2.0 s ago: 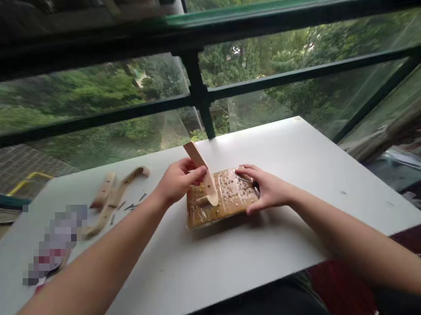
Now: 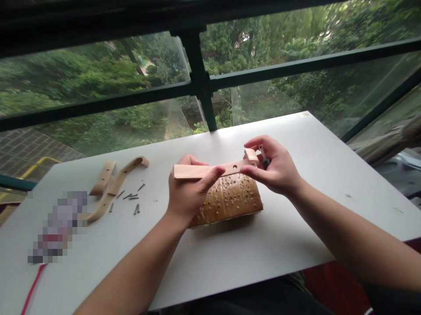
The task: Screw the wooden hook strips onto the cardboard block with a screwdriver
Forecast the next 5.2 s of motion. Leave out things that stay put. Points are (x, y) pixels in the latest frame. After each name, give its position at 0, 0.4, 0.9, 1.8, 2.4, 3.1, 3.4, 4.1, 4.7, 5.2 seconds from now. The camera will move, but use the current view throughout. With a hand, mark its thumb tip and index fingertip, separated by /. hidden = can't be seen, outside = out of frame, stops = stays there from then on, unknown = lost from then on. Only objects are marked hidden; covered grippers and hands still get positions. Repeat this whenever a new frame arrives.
light wooden hook strip: (217, 171) (239, 193) (243, 196) (244, 196) (241, 196) (245, 197) (245, 197) (245, 195) (242, 195) (241, 194)
black-handled screwdriver: (265, 161) (247, 156) (238, 159) (237, 160) (238, 160) (241, 161) (242, 161) (241, 161) (240, 160) (237, 160)
small dark screw: (136, 209) (136, 209) (136, 209) (136, 209) (136, 209) (136, 209) (136, 209) (130, 207) (125, 205) (223, 189)
left hand: (223, 170)/(206, 175) (235, 209)/(236, 201) (239, 213)/(247, 201) (237, 212)/(246, 199) (233, 212)/(244, 200) (211, 220)/(218, 200) (123, 211)/(133, 205) (134, 212)/(138, 212) (125, 211)/(131, 203) (222, 192)/(225, 187)
right hand: (240, 171)/(245, 152) (235, 168)/(238, 166) (230, 173)/(238, 169) (231, 173)/(238, 172) (230, 174)/(239, 170) (231, 176)/(240, 173) (232, 176)/(241, 172) (230, 175)/(240, 172) (230, 175)/(241, 170) (231, 174)/(238, 169)

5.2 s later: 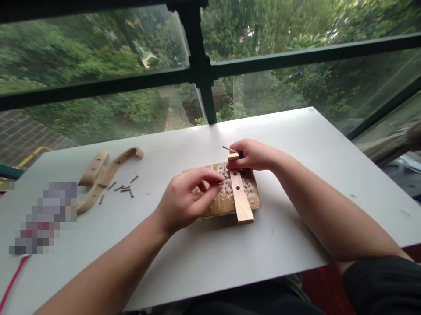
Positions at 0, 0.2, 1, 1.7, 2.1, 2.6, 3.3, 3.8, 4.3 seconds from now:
black-handled screwdriver: (237, 153) (237, 153) (237, 153) (237, 154) (246, 147) (280, 135) (257, 172) (253, 176) (251, 174)
small dark screw: (220, 184) (240, 182) hidden hidden hidden hidden (238, 188) stops
left hand: (219, 187)/(223, 182) (237, 184)/(241, 182) (232, 192)/(237, 193) (233, 204)/(241, 195) (230, 203)/(241, 196) (235, 190)/(238, 187) (236, 191)/(236, 183) (235, 190)/(239, 189) (236, 189)/(240, 188)
right hand: (230, 168)/(238, 163) (229, 168)/(239, 162) (229, 168)/(239, 163) (229, 169)/(239, 163) (243, 162)/(235, 150) (286, 143)/(265, 130) (266, 168)/(257, 176) (261, 173)/(252, 179) (260, 174)/(248, 175)

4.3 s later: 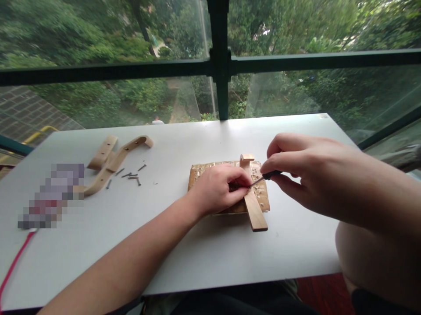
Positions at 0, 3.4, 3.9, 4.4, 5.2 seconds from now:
light wooden hook strip: (251, 197) (250, 188) (246, 195) (244, 197) (245, 200)
black-handled screwdriver: (268, 175) hidden hidden (257, 173) (260, 171)

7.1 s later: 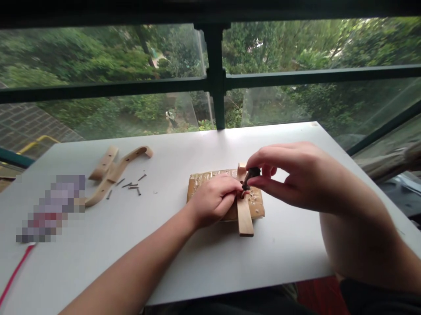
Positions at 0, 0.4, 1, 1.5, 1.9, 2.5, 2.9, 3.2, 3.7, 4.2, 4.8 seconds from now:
right hand: (253, 181)/(251, 175) (253, 181)/(254, 177) (243, 188)/(234, 178) (237, 185)/(248, 183) (246, 185)/(231, 172) (237, 183)/(253, 177) (254, 184)/(236, 176) (243, 186)/(252, 179) (254, 190)/(235, 182) (241, 188)/(256, 181) (250, 187)/(238, 183)

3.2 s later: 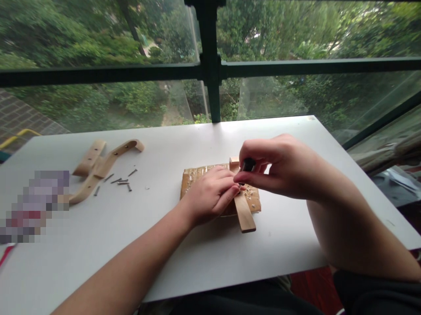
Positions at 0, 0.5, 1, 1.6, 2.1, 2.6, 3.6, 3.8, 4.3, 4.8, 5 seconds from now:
black-handled screwdriver: (247, 166) (245, 175) (246, 169) (246, 171) (244, 172) (245, 174) (243, 176) (243, 175) (241, 179) (245, 175) (238, 174)
right hand: (239, 180)/(249, 173) (251, 184)/(231, 176) (237, 183)/(253, 174) (247, 181)/(234, 177) (234, 186)/(243, 178) (250, 182)/(235, 179) (250, 181)/(234, 180) (242, 184)/(240, 179) (250, 184)/(229, 182) (234, 190)/(246, 179) (244, 187)/(233, 178)

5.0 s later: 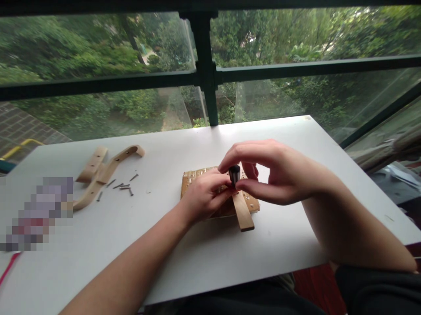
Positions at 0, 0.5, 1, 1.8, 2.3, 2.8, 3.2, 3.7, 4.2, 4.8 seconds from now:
black-handled screwdriver: (234, 174) (237, 169) (237, 176) (240, 178) (242, 177) (238, 175) (238, 175) (240, 176) (244, 174) (239, 182)
right hand: (240, 187)/(229, 178) (233, 178)/(235, 172) (245, 184)/(224, 177) (233, 190)/(239, 177) (243, 187)/(243, 180) (240, 186)/(229, 175) (234, 184)/(231, 181) (242, 182)/(227, 180) (236, 183)/(241, 179) (248, 179)/(229, 181)

